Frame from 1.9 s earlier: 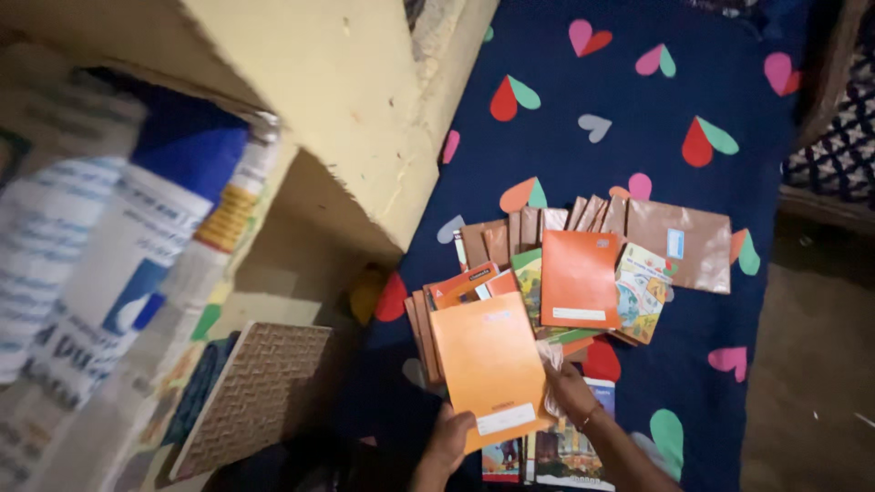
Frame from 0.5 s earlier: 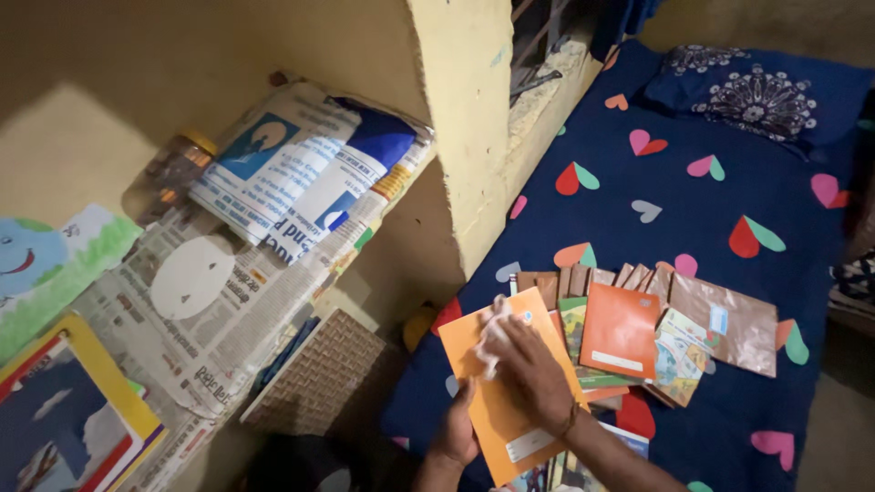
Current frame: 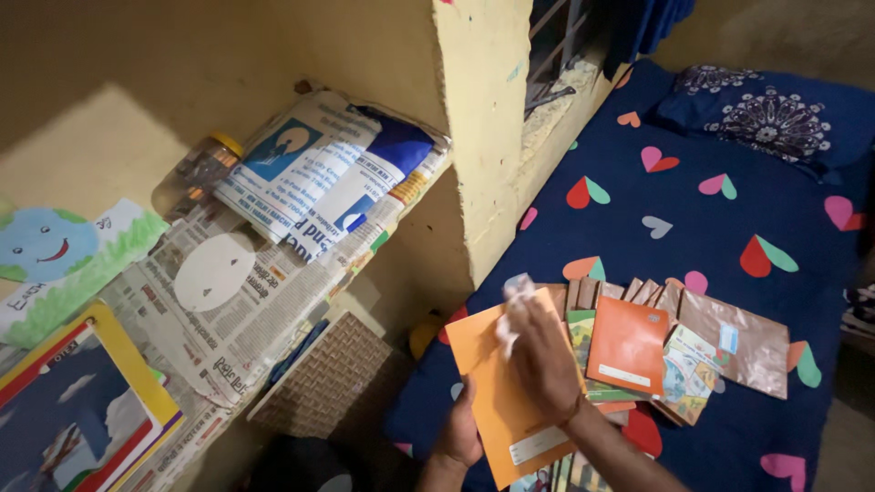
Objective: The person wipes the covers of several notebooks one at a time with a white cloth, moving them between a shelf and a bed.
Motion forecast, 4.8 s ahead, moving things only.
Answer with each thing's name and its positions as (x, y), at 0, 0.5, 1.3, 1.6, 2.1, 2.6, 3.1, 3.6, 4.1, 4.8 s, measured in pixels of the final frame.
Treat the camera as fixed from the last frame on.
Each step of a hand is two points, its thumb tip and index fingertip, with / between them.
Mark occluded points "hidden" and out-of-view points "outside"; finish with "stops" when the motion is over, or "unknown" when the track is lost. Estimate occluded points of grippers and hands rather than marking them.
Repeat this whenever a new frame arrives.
orange Ellora notebook: (518, 387) (517, 386) (530, 384) (514, 361) (514, 359) (520, 362) (519, 362) (520, 362) (535, 392) (518, 390)
white cloth: (513, 312) (516, 302) (477, 345) (460, 378) (478, 378) (471, 386) (471, 384) (479, 393) (509, 319) (526, 334)
left hand: (468, 376)/(499, 360) (464, 374)/(494, 354) (455, 362)/(494, 345) (430, 355)/(478, 340) (451, 354)/(487, 336) (429, 348)/(485, 337) (425, 352)/(490, 339) (430, 352)/(502, 342) (513, 382)/(523, 368) (497, 388)/(484, 402)
right hand: (519, 350)/(511, 314) (516, 336)/(516, 295) (486, 377)/(475, 338) (480, 429)/(459, 382) (489, 421)/(478, 381) (485, 426)/(462, 388) (484, 424)/(466, 382) (495, 430)/(473, 388) (517, 330)/(515, 303) (536, 348)/(529, 319)

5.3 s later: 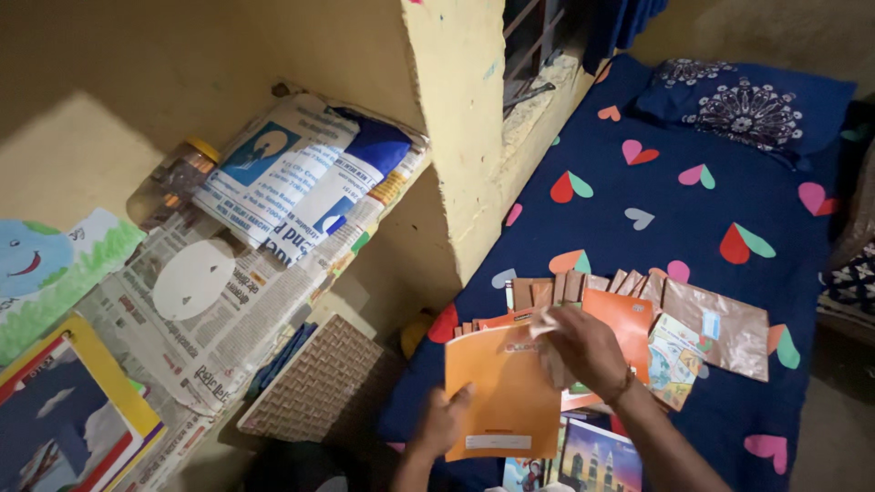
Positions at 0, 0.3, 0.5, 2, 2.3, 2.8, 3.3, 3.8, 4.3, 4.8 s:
orange Ellora notebook: (503, 391) (508, 372) (489, 358) (498, 369) (503, 380) (500, 378) (508, 386) (509, 383) (515, 377) (494, 359)
white cloth: (545, 335) (546, 336) (542, 367) (489, 343) (476, 333) (488, 313) (508, 294) (523, 289) (442, 342) (471, 357)
left hand: (471, 387)/(475, 401) (470, 369)/(481, 367) (454, 357)/(460, 344) (448, 359)/(475, 341) (446, 364)/(481, 350) (441, 369)/(472, 346) (446, 369)/(478, 350) (448, 368)/(485, 350) (437, 367)/(469, 345) (423, 354)/(463, 333)
right hand: (546, 335)/(545, 313) (549, 324)/(540, 307) (536, 360)/(530, 348) (501, 372)/(500, 329) (491, 360)/(483, 316) (494, 348)/(490, 309) (512, 328)/(511, 284) (521, 314)/(525, 277) (454, 387)/(437, 342) (482, 389)/(469, 346)

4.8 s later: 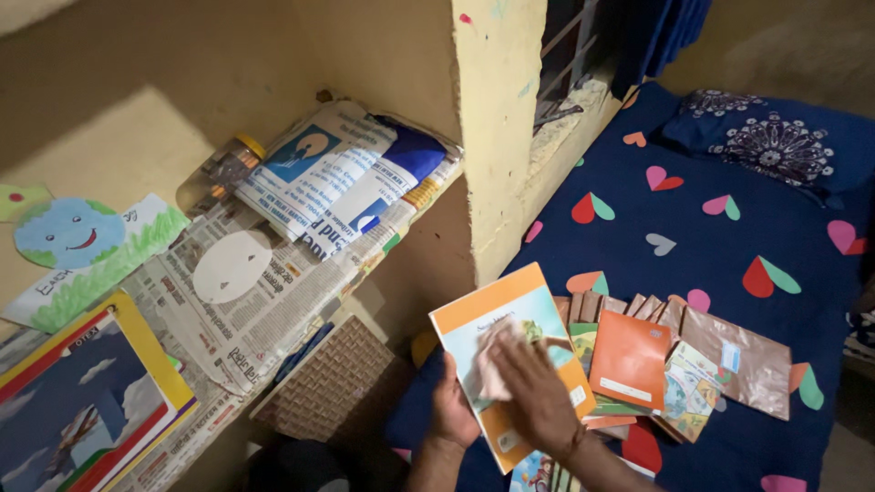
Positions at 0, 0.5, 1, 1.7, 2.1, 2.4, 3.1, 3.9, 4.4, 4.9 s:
orange Ellora notebook: (513, 366) (498, 355) (505, 366) (512, 386) (521, 383) (514, 369) (493, 356) (495, 376) (514, 377) (495, 359)
white cloth: (492, 361) (546, 347) (510, 368) (527, 306) (489, 317) (457, 383) (547, 342) (554, 357) (475, 343) (528, 362)
left hand: (443, 356)/(482, 339) (442, 352)/(480, 332) (451, 359)/(488, 343) (462, 368)/(496, 352) (448, 363)/(491, 346) (419, 359)/(472, 338) (439, 355)/(479, 338) (454, 370)/(483, 357) (444, 360)/(483, 344) (446, 359)/(480, 341)
right hand: (500, 394)/(492, 349) (533, 381)/(543, 339) (513, 408)/(513, 354) (525, 341)/(532, 299) (489, 356)/(488, 307) (479, 429)/(456, 372) (534, 369)/(553, 330) (542, 360)/(537, 347) (477, 384)/(475, 329) (523, 390)/(536, 345)

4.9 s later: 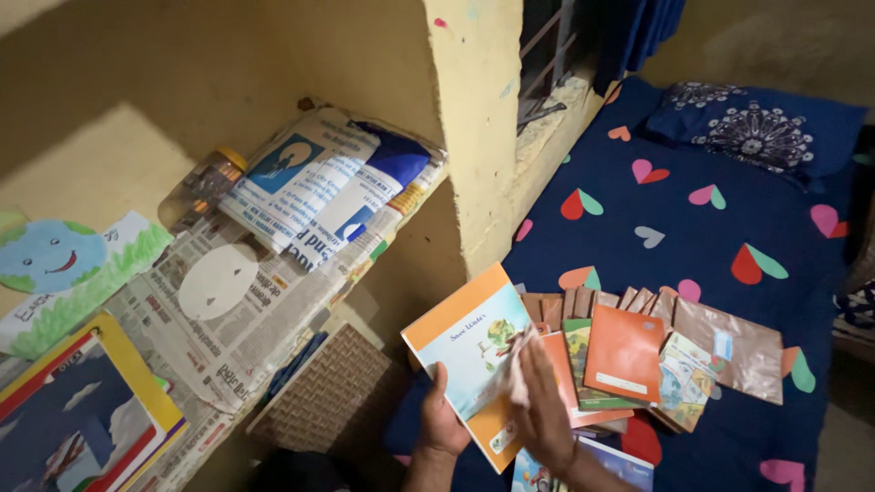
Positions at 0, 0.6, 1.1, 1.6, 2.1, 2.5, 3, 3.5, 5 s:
orange Ellora notebook: (487, 364) (498, 379) (481, 385) (468, 382) (472, 349) (446, 348) (466, 344) (475, 342) (513, 394)
white cloth: (518, 366) (540, 329) (543, 384) (539, 415) (494, 420) (575, 365) (534, 369) (542, 372) (546, 361)
left hand: (437, 367)/(471, 346) (465, 372)/(474, 361) (452, 371)/(458, 359) (439, 368)/(438, 353) (480, 373)/(490, 379) (444, 372)/(447, 356) (466, 376)/(475, 362) (470, 376)/(474, 366) (482, 404)/(489, 401)
right hand: (515, 394)/(525, 348) (534, 321)/(534, 299) (533, 369)/(525, 370) (535, 412)/(523, 387) (506, 435)/(491, 401) (598, 370)/(558, 378) (535, 357)/(531, 343) (549, 363)/(546, 356) (539, 376)/(542, 331)

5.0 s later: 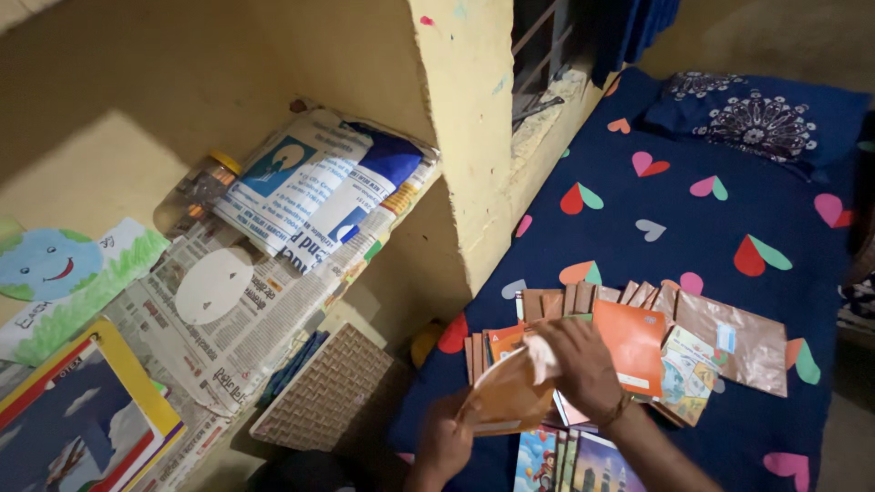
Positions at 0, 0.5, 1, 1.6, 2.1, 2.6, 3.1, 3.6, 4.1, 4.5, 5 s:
orange Ellora notebook: (509, 390) (499, 380) (487, 384) (506, 385) (517, 384) (506, 373) (507, 370) (512, 379) (503, 371) (475, 365) (482, 387)
white cloth: (540, 355) (544, 333) (566, 359) (482, 361) (475, 372) (464, 390) (464, 375) (457, 354) (486, 328) (516, 346) (443, 344)
left hand: (478, 401)/(485, 397) (466, 389)/(480, 383) (448, 385)/(462, 369) (459, 381)/(486, 360) (447, 378)/(477, 355) (414, 376)/(471, 357) (415, 377)/(466, 347) (427, 382)/(464, 350) (455, 367)/(487, 351) (435, 371)/(470, 349) (453, 402)/(466, 380)
right hand: (533, 371)/(535, 326) (540, 338)/(533, 314) (565, 376)/(567, 340) (471, 398)/(464, 359) (485, 411)/(464, 376) (473, 431)/(448, 391) (466, 420)/(448, 371) (451, 398)/(444, 351) (479, 363)/(482, 329) (508, 374)/(513, 335) (451, 359)/(439, 314)

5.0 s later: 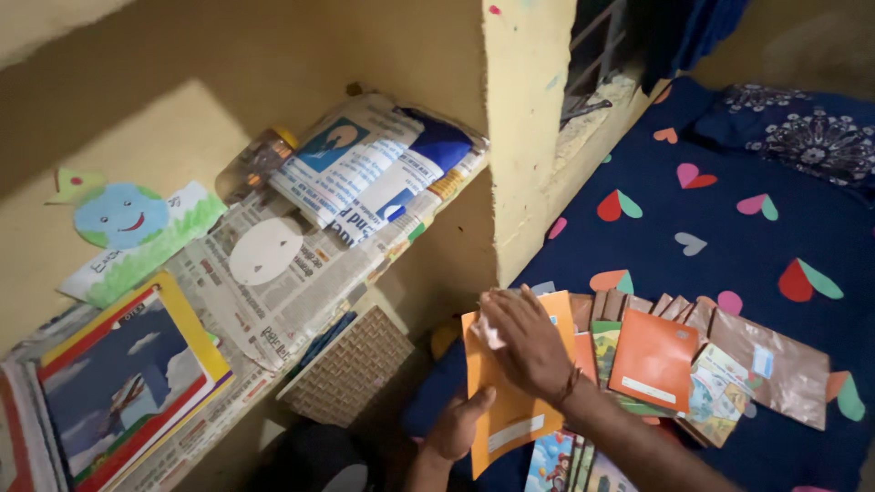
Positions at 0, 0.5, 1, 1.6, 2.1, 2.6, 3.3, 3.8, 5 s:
orange Ellora notebook: (517, 379) (451, 390) (341, 389) (141, 365) (144, 381) (136, 387) (132, 385) (117, 390) (132, 384)
white cloth: (488, 329) (514, 330) (449, 410) (284, 351) (256, 351) (253, 351) stops
left hand: (487, 389)/(500, 371) (414, 398)/(441, 377) (286, 412)/(315, 374) (106, 455)/(69, 428) (117, 465)/(99, 431) (112, 490)/(77, 458) outside/(82, 472) outside/(87, 481) outside/(100, 466)
right hand: (494, 345)/(488, 299) (522, 295)/(505, 298) (439, 397)/(435, 404) (260, 347)/(265, 343) (229, 352)/(251, 338) (229, 352)/(243, 321) (245, 353)/(248, 337) (244, 359)/(246, 339) (250, 359)/(248, 340)

